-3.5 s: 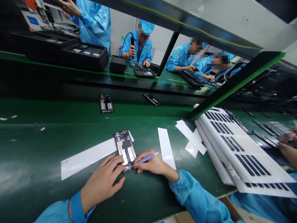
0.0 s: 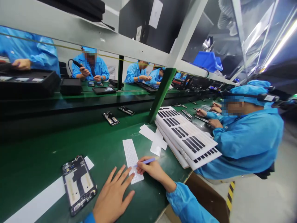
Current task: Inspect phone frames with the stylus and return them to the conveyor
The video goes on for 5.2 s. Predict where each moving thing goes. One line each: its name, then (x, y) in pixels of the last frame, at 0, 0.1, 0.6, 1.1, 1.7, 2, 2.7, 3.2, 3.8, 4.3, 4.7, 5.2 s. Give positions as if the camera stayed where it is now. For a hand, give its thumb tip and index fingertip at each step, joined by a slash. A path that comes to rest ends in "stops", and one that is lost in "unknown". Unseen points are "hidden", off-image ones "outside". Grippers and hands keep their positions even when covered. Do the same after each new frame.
purple stylus: (148, 161) (147, 161) (147, 163) (132, 159) (88, 158) (85, 160) (12, 213) (8, 216) (8, 215) (82, 173) (104, 180) (104, 179)
left hand: (131, 191)/(136, 175) (131, 191)/(136, 174) (132, 191)/(137, 173) (108, 203)/(113, 188) (71, 191)/(65, 174) (70, 189)/(70, 173) outside outside outside outside outside/(79, 208) outside/(79, 207)
right hand: (138, 164)/(137, 166) (136, 164)/(137, 166) (136, 165)/(136, 167) (120, 161)/(120, 161) (71, 170)/(75, 169) (75, 164)/(78, 165) outside outside outside (58, 194)/(64, 189) (88, 194)/(90, 194) (88, 194)/(90, 193)

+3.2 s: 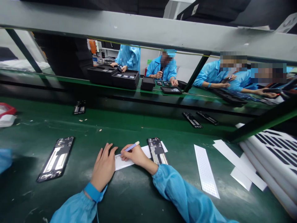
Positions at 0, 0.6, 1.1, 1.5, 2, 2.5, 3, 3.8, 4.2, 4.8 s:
purple stylus: (131, 147) (131, 147) (174, 149) (184, 164) (183, 164) (183, 163) (182, 167) (162, 159) (166, 126) (217, 144)
black phone frame: (157, 153) (157, 153) (157, 153) (158, 154) (159, 154) (158, 154) (159, 154) (157, 151) (161, 124) (187, 117)
black phone frame: (56, 159) (56, 159) (56, 159) (56, 159) (56, 159) (56, 159) (56, 159) (56, 159) (96, 160) (146, 161)
left hand: (112, 157)/(117, 148) (112, 156)/(117, 148) (124, 160)/(127, 154) (157, 179)/(162, 171) (158, 179)/(162, 170) (157, 180)/(164, 171) (159, 181)/(161, 172) unknown
right hand: (119, 152)/(121, 153) (120, 152)/(121, 153) (162, 153)/(159, 152) (174, 166)/(170, 167) (174, 166)/(169, 166) (174, 164)/(169, 161) (172, 170)/(168, 169) (156, 165)/(161, 148) (160, 131)/(166, 123) (220, 136)/(206, 142)

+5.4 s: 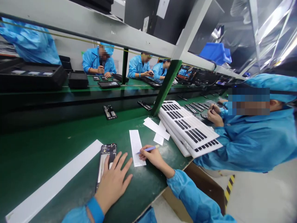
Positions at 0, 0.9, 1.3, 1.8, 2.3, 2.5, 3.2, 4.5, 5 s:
purple stylus: (148, 149) (148, 150) (149, 150) (122, 143) (119, 146) (119, 146) (41, 187) (128, 182) (126, 182)
left hand: (129, 174)/(133, 160) (133, 173)/(136, 159) (133, 173)/(136, 159) (103, 166)/(103, 157) (103, 165)/(102, 153) (103, 165)/(105, 153) outside/(9, 201) (96, 202)/(105, 188) (96, 203)/(105, 188)
right hand: (139, 149)/(141, 152) (139, 150)/(140, 153) (140, 151)/(140, 153) (112, 146)/(114, 147) (108, 149)/(110, 151) (109, 149)/(111, 151) (13, 208)/(24, 204) (115, 182)/(114, 184) (114, 182)/(112, 186)

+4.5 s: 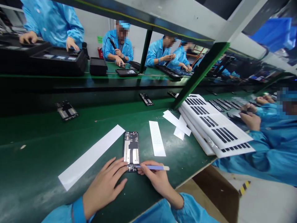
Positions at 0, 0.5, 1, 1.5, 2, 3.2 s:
purple stylus: (154, 168) (152, 167) (150, 168) (149, 169) (149, 169) (144, 144)
black phone frame: (132, 151) (132, 150) (131, 150) (131, 150) (132, 150) (144, 137)
left hand: (124, 179)/(130, 168) (123, 179)/(130, 169) (122, 180)/(132, 169) (123, 181)/(129, 170) (123, 180)/(129, 169) (101, 116)/(89, 110)
right hand: (141, 165)/(139, 167) (140, 165)/(138, 168) (139, 166)/(138, 167) (138, 168)/(136, 169) (138, 167)/(136, 170) (135, 153)/(143, 137)

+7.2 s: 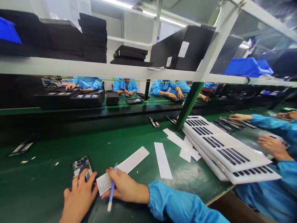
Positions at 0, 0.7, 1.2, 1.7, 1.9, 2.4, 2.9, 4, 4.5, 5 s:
purple stylus: (121, 176) (133, 173) (149, 146) (181, 158) (181, 161) (182, 161) (182, 161) (185, 160) (155, 160) (154, 160)
black phone frame: (83, 172) (78, 174) (128, 167) (146, 171) (147, 167) (147, 167) (147, 167) (147, 167) (145, 175) (145, 175)
long patterned white sticker sheet: (127, 157) (125, 167) (102, 169) stops
left hand: (92, 183)/(95, 174) (85, 182)/(89, 177) (133, 181)/(137, 178) (163, 182)/(163, 171) (171, 179)/(170, 166) (170, 179)/(168, 166) (170, 179)/(168, 166) (175, 187)/(174, 171) (140, 170)/(138, 159) (141, 170)/(141, 162)

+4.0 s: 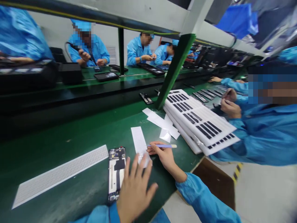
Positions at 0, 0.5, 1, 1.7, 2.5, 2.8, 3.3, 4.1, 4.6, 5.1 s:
purple stylus: (162, 146) (128, 154) (127, 154) (112, 145) (110, 147) (110, 147) (144, 188) (138, 191) stops
black phone frame: (117, 173) (116, 176) (116, 176) (116, 180) (116, 180) (116, 180) (116, 174) stops
left hand: (151, 181)/(150, 163) (110, 168)/(107, 156) (111, 170)/(112, 159) (94, 175)/(95, 159) (95, 175)/(97, 160) (94, 175)/(94, 160) (105, 207)/(114, 197) (108, 208)/(114, 200) (107, 210)/(116, 202) (108, 209)/(114, 202)
right hand: (149, 143)/(148, 144) (116, 155)/(117, 156) (117, 153)/(118, 155) (101, 154)/(103, 153) (100, 155)/(102, 154) (98, 155)/(102, 153) (130, 190)/(130, 189) (124, 196)/(123, 198) (124, 195)/(122, 198) (124, 198)/(122, 196)

